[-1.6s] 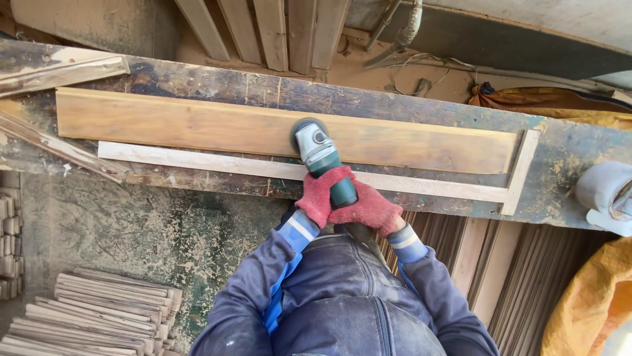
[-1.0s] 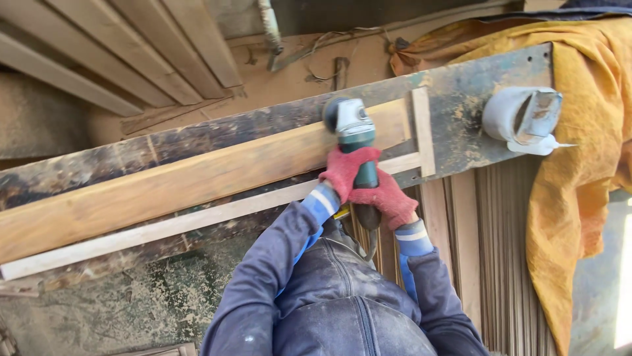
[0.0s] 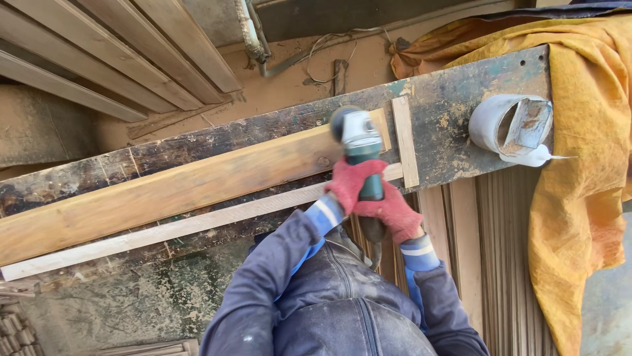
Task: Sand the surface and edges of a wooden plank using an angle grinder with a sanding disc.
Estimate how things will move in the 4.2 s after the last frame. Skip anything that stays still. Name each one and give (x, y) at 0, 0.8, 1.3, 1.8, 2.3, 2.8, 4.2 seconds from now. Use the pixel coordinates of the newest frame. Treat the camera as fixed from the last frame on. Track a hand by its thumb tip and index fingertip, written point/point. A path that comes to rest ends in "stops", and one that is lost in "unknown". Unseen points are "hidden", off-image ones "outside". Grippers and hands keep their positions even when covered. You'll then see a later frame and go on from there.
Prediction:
teal and silver angle grinder: (364, 160) (334, 171) (386, 168) (352, 174) (256, 195) (205, 218) (263, 202)
left hand: (389, 164)/(373, 156) (360, 171)/(345, 165) (408, 174)/(393, 164) (373, 176)/(360, 168) (274, 190)/(267, 184) (220, 211)/(221, 209) (283, 198)/(276, 192)
right hand: (346, 209)/(359, 188) (326, 222)/(337, 193) (362, 214)/(375, 197) (332, 218)/(346, 204) (246, 243)/(261, 220) (216, 268)/(223, 233) (261, 255)/(271, 224)

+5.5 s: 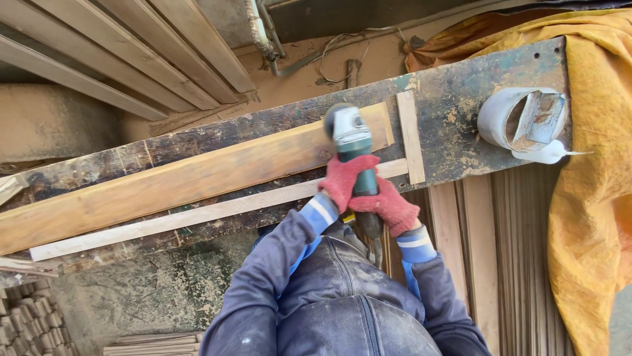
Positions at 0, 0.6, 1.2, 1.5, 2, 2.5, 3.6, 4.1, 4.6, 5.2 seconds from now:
teal and silver angle grinder: (357, 158) (352, 161) (349, 161) (304, 176) (364, 166) (309, 180) (420, 212) (391, 198) (346, 186) (304, 188)
left hand: (383, 160)/(366, 152) (376, 160)/(360, 153) (367, 161)/(355, 154) (330, 173)/(318, 171) (382, 172)/(371, 160) (336, 176)/(323, 174) (301, 134)/(300, 126) (328, 176)/(320, 154) (362, 187)/(359, 178) (323, 188)/(321, 185)
right hand: (344, 205)/(353, 186) (342, 209)/(349, 186) (334, 202)/(344, 189) (301, 223)/(311, 200) (346, 206)/(357, 199) (303, 227)/(314, 202) (384, 249)/(389, 220) (364, 235)/(370, 212) (328, 230)/(340, 213) (301, 239)/(311, 215)

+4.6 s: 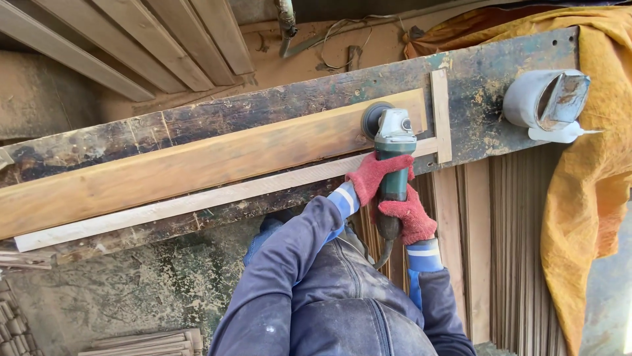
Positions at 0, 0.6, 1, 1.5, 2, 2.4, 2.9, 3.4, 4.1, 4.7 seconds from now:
teal and silver angle grinder: (393, 161) (351, 164) (340, 167) (319, 173) (373, 155) (392, 153) (373, 157) (446, 142) (341, 161) (260, 195)
left hand: (416, 160)/(404, 154) (378, 161)/(368, 160) (364, 165)/(357, 161) (348, 166)/(336, 164) (394, 155)/(385, 153) (411, 155)/(402, 152) (403, 155)/(390, 151) (468, 141)/(453, 137) (355, 159)/(351, 156) (270, 190)/(272, 182)
right hand: (374, 206)/(383, 190) (348, 215)/(355, 192) (336, 217)/(344, 195) (324, 224)/(328, 197) (363, 202)/(371, 187) (378, 202)/(387, 188) (370, 206)/(375, 184) (428, 182)/(435, 172) (335, 208)/(343, 191) (272, 243)/(279, 211)

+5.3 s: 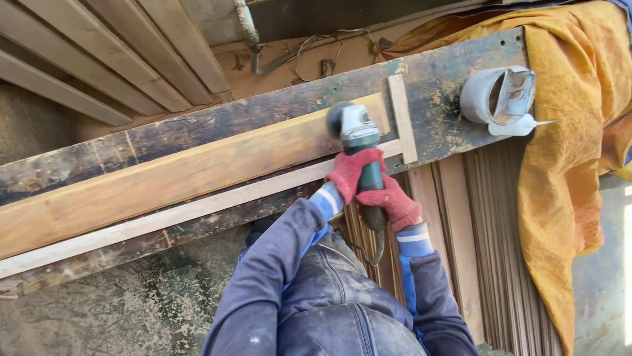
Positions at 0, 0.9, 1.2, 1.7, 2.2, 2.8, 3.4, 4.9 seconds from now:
teal and silver angle grinder: (362, 155) (346, 159) (371, 154) (317, 170) (401, 154) (341, 181) (239, 213) (342, 187)
left hand: (385, 153)/(377, 150) (368, 153)/(362, 154) (396, 153)/(384, 152) (340, 162)/(333, 164) (418, 153)/(404, 152) (354, 181)/(347, 177) (256, 214)/(252, 208) (364, 182)/(355, 179)
right hand: (355, 198)/(362, 182) (343, 205)/(349, 186) (361, 197)/(368, 185) (323, 217)/(326, 194) (389, 194)/(395, 184) (324, 224)/(334, 211) (241, 262)/(251, 234) (349, 236)/(349, 209)

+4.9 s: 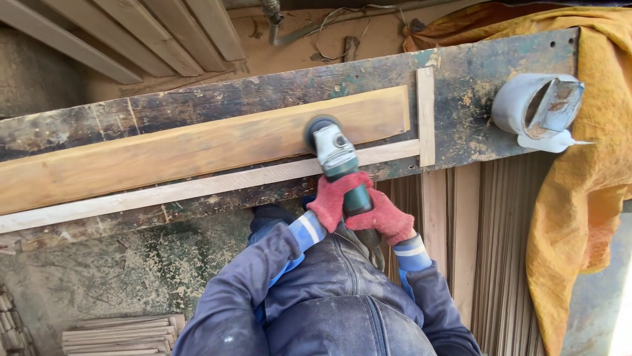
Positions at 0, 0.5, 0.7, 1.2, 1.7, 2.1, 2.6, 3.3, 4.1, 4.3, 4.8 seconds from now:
teal and silver angle grinder: (344, 175) (332, 178) (313, 182) (294, 184) (326, 170) (401, 166) (342, 173) (382, 165) (383, 153) (411, 148) (343, 155)
left hand: (367, 173)/(358, 169) (360, 181)/(350, 173) (334, 179)/(328, 174) (313, 183)/(311, 176) (348, 174)/(341, 166) (423, 171)/(410, 161) (367, 172)/(358, 168) (414, 168)/(392, 163) (413, 156)/(396, 152) (430, 148)/(419, 142) (360, 154)/(352, 151)
right hand: (344, 227)/(348, 198) (327, 229)/(335, 202) (315, 233)/(322, 205) (297, 236)/(303, 206) (325, 222)/(330, 194) (383, 209)/(391, 191) (341, 225)/(346, 196) (370, 213)/(378, 191) (369, 205)/(377, 183) (390, 190)/(398, 177) (325, 200)/(336, 186)

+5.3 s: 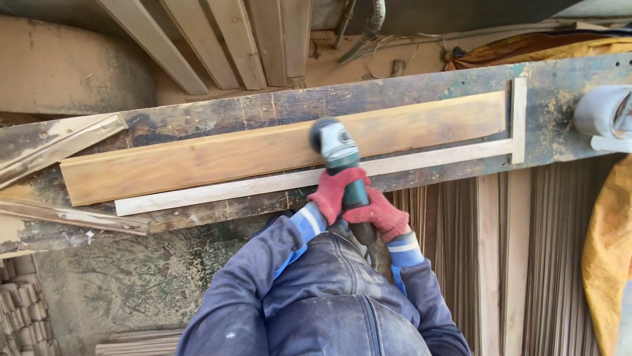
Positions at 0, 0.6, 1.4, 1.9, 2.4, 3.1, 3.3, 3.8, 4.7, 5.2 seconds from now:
teal and silver angle grinder: (345, 170) (389, 161) (426, 149) (391, 163) (325, 173) (348, 174) (318, 175) (311, 170) (358, 165) (259, 173)
left hand: (367, 170)/(360, 168) (412, 163)/(400, 158) (444, 150)/(433, 148) (410, 166)/(398, 163) (350, 173)/(340, 171) (363, 178)/(355, 171) (345, 173)/(335, 167) (336, 169)/(330, 166) (372, 168)/(364, 163) (282, 166)/(278, 165)
right hand: (342, 214)/(347, 195) (378, 198)/(383, 188) (413, 182)/(418, 178) (375, 200)/(382, 191) (321, 219)/(328, 203) (334, 214)/(343, 208) (310, 213)/(319, 202) (305, 206)/(315, 198) (339, 197)/(350, 194) (258, 214)/(271, 200)

